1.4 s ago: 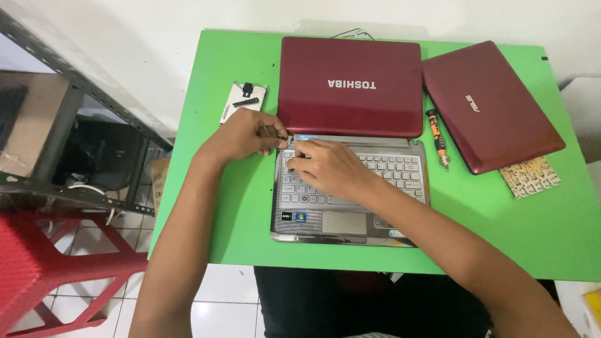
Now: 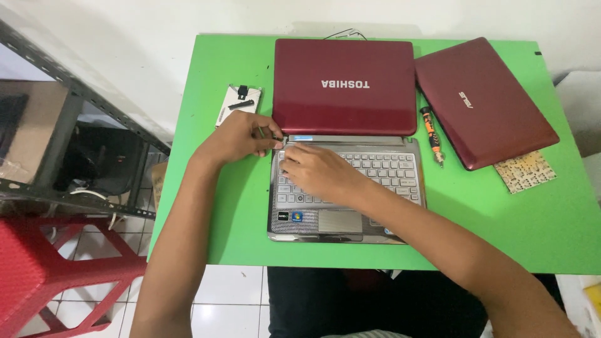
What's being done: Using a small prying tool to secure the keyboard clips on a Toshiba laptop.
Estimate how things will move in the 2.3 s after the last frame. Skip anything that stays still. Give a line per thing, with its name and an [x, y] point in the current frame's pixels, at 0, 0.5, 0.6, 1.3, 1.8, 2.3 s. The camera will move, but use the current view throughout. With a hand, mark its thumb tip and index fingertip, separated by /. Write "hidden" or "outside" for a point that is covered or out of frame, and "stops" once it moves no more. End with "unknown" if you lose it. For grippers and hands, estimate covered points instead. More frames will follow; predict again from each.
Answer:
small black prying tool: hidden [308, 177] [307, 177] [316, 177] [323, 179] [330, 181]
right hand: [289, 170]/[289, 172] [315, 175]/[314, 175] [313, 175]/[312, 174] [314, 176]/[313, 176] [309, 175]/[307, 176] [321, 181]/[320, 178]

